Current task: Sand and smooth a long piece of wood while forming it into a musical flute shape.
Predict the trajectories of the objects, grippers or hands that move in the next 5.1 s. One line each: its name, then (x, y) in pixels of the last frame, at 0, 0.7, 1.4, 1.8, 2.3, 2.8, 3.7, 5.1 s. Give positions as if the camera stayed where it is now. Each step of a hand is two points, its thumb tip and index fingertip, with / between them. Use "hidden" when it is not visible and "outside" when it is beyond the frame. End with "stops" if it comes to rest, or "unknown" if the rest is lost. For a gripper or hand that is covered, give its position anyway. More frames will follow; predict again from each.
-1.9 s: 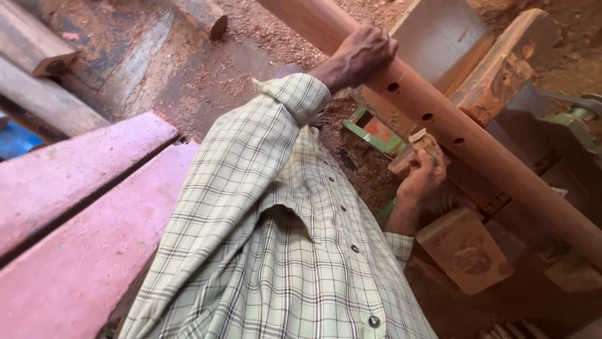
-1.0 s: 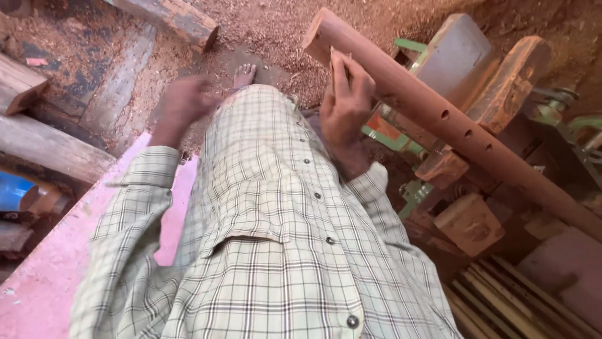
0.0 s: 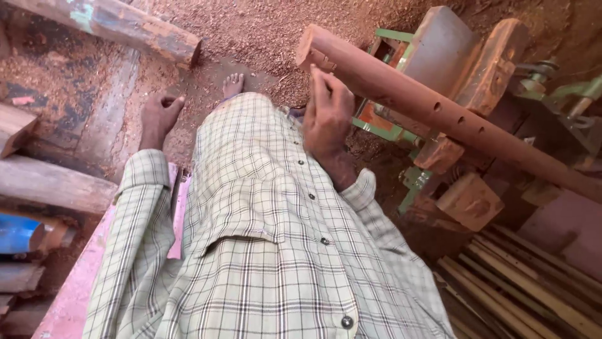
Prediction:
small flat putty scraper: (318, 73) (303, 79) (328, 80) (369, 94) (328, 54) (329, 62) (337, 55) (336, 70)
left hand: (183, 99)/(179, 102) (189, 104)/(182, 105) (188, 98)/(182, 99) (194, 97)/(187, 97) (191, 96)/(187, 98) (201, 96)/(194, 96) (199, 106)/(193, 108) (213, 89)/(204, 90)
right hand: (307, 88)/(313, 71) (302, 87)/(309, 66) (322, 96)/(328, 77) (364, 107)/(374, 91) (312, 71)/(325, 53) (313, 80)/(322, 63) (328, 73)/(334, 57) (320, 86)/(331, 73)

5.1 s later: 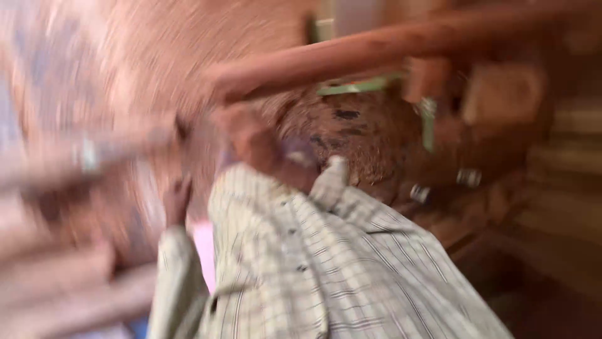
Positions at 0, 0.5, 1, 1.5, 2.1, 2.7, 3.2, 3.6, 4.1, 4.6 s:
long wooden pole with holes: (404, 44) (404, 44) (404, 44) (404, 44) (404, 44) (404, 44) (404, 44) (478, 59) (490, 75) (477, 90)
small flat putty scraper: (224, 115) (433, 100) (496, 126) (491, 134) (524, 118) (534, 122) (600, 141) outside outside outside
left hand: (192, 177)/(190, 180) (304, 125)/(294, 120) (464, 69)/(460, 62) (491, 81)/(486, 75) (479, 106)/(478, 94) (458, 109)/(454, 99) (576, 79)/(590, 63) outside/(599, 39) outside/(591, 47) (590, 52)/(580, 54)
right hand: (223, 135)/(221, 120) (437, 104)/(426, 93) (502, 127)/(492, 124) (497, 137)/(487, 137) (524, 122)/(524, 115) (536, 125)/(530, 123) outside/(595, 143) outside outside outside

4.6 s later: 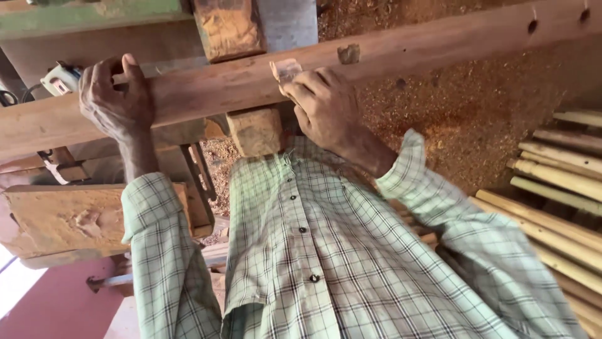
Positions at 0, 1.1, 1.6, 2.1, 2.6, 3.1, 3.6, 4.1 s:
long wooden pole with holes: (249, 83) (256, 83) (258, 87) (260, 85) (262, 86) (264, 87) stops
small flat putty scraper: (287, 73) (369, 48) (368, 58) (359, 58) (363, 56) (368, 31) (375, 42) (369, 54)
left hand: (127, 60)/(120, 65) (130, 70)/(126, 73) (133, 74)/(129, 77) (139, 76)/(131, 75) (146, 78)/(138, 75) (141, 92)/(133, 89) (149, 83)/(135, 87) (164, 90)/(143, 93)
right hand: (293, 97)/(287, 87) (375, 60)/(368, 44) (372, 74)/(365, 60) (365, 81)/(353, 63) (372, 63)/(369, 43) (376, 38)/(364, 24) (397, 60)/(379, 43) (374, 68)/(384, 60)

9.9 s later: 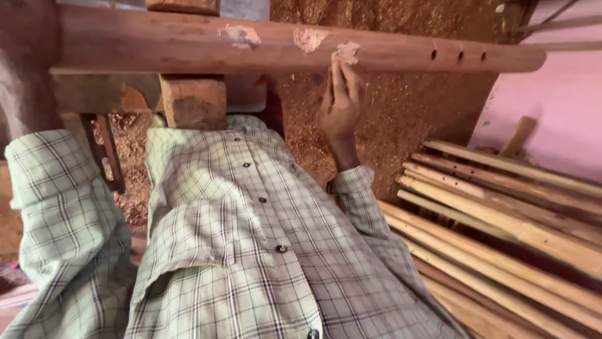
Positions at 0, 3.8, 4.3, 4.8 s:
small flat putty scraper: (339, 60) (338, 76) (366, 67) (347, 58)
right hand: (334, 81)/(339, 65) (346, 74)/(342, 65) (368, 71)/(366, 63) (345, 61)/(349, 52)

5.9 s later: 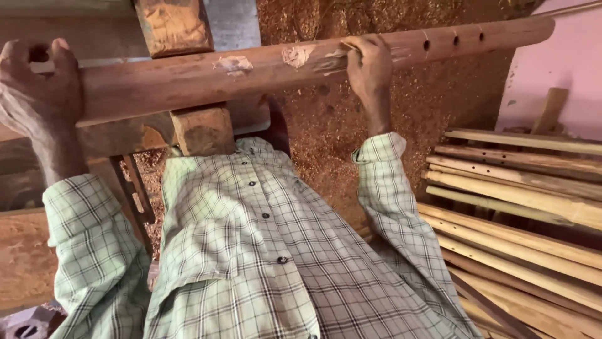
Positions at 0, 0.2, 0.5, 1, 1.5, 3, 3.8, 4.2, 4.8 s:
long wooden pole with holes: (207, 79) (210, 79) (211, 78) (205, 81) (205, 78) (184, 92) (182, 87) (161, 87) (145, 47)
small flat putty scraper: (350, 45) (324, 67) (366, 43) (325, 74) (320, 70) (372, 96) (360, 74) (350, 85) (342, 106)
left hand: (57, 59)/(42, 56) (58, 60)/(47, 57) (57, 61)/(46, 60) (50, 64)/(41, 60) (54, 61)/(43, 58) (110, 123)/(76, 77) (98, 127)/(71, 77) (77, 136)/(61, 98) (96, 90)/(47, 25)
right hand: (352, 45)/(351, 38) (330, 70)/(324, 64) (363, 39)/(358, 39) (329, 90)/(321, 78) (319, 87)/(318, 69) (377, 101)/(378, 88) (359, 75)/(357, 64) (356, 86)/(354, 79) (350, 110)/(349, 103)

